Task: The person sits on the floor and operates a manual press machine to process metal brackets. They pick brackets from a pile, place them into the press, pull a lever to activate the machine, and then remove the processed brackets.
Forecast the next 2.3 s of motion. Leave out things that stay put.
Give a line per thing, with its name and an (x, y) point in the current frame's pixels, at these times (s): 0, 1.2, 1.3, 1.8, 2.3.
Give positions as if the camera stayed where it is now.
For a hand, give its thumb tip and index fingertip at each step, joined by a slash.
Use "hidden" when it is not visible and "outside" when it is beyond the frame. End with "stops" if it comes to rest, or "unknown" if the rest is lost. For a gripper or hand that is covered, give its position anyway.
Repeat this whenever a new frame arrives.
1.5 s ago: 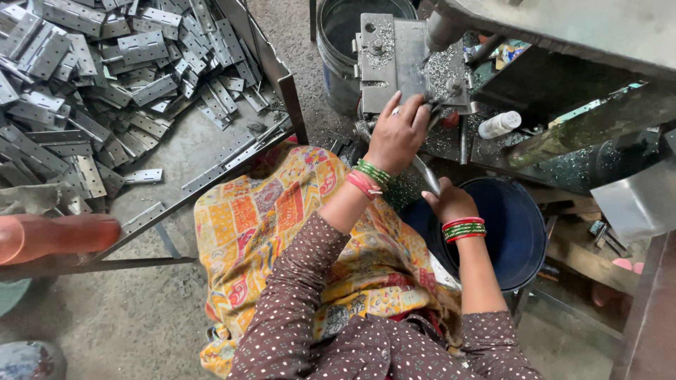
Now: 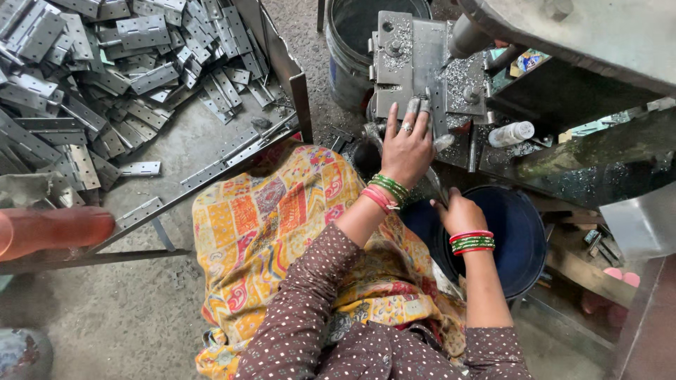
steel hinge bracket: (429, 68) (428, 70) (432, 68) (434, 63) (432, 53)
metal press lever: (434, 180) (423, 189) (426, 186) (425, 189) (430, 182)
left hand: (431, 144)/(424, 118) (423, 101)/(419, 84) (422, 107)/(419, 93) (430, 96)/(425, 78) (430, 99)/(424, 91)
right hand: (433, 202)/(450, 201) (422, 207)/(436, 207) (421, 206)/(435, 208) (425, 205)/(439, 208) (430, 206)/(447, 207)

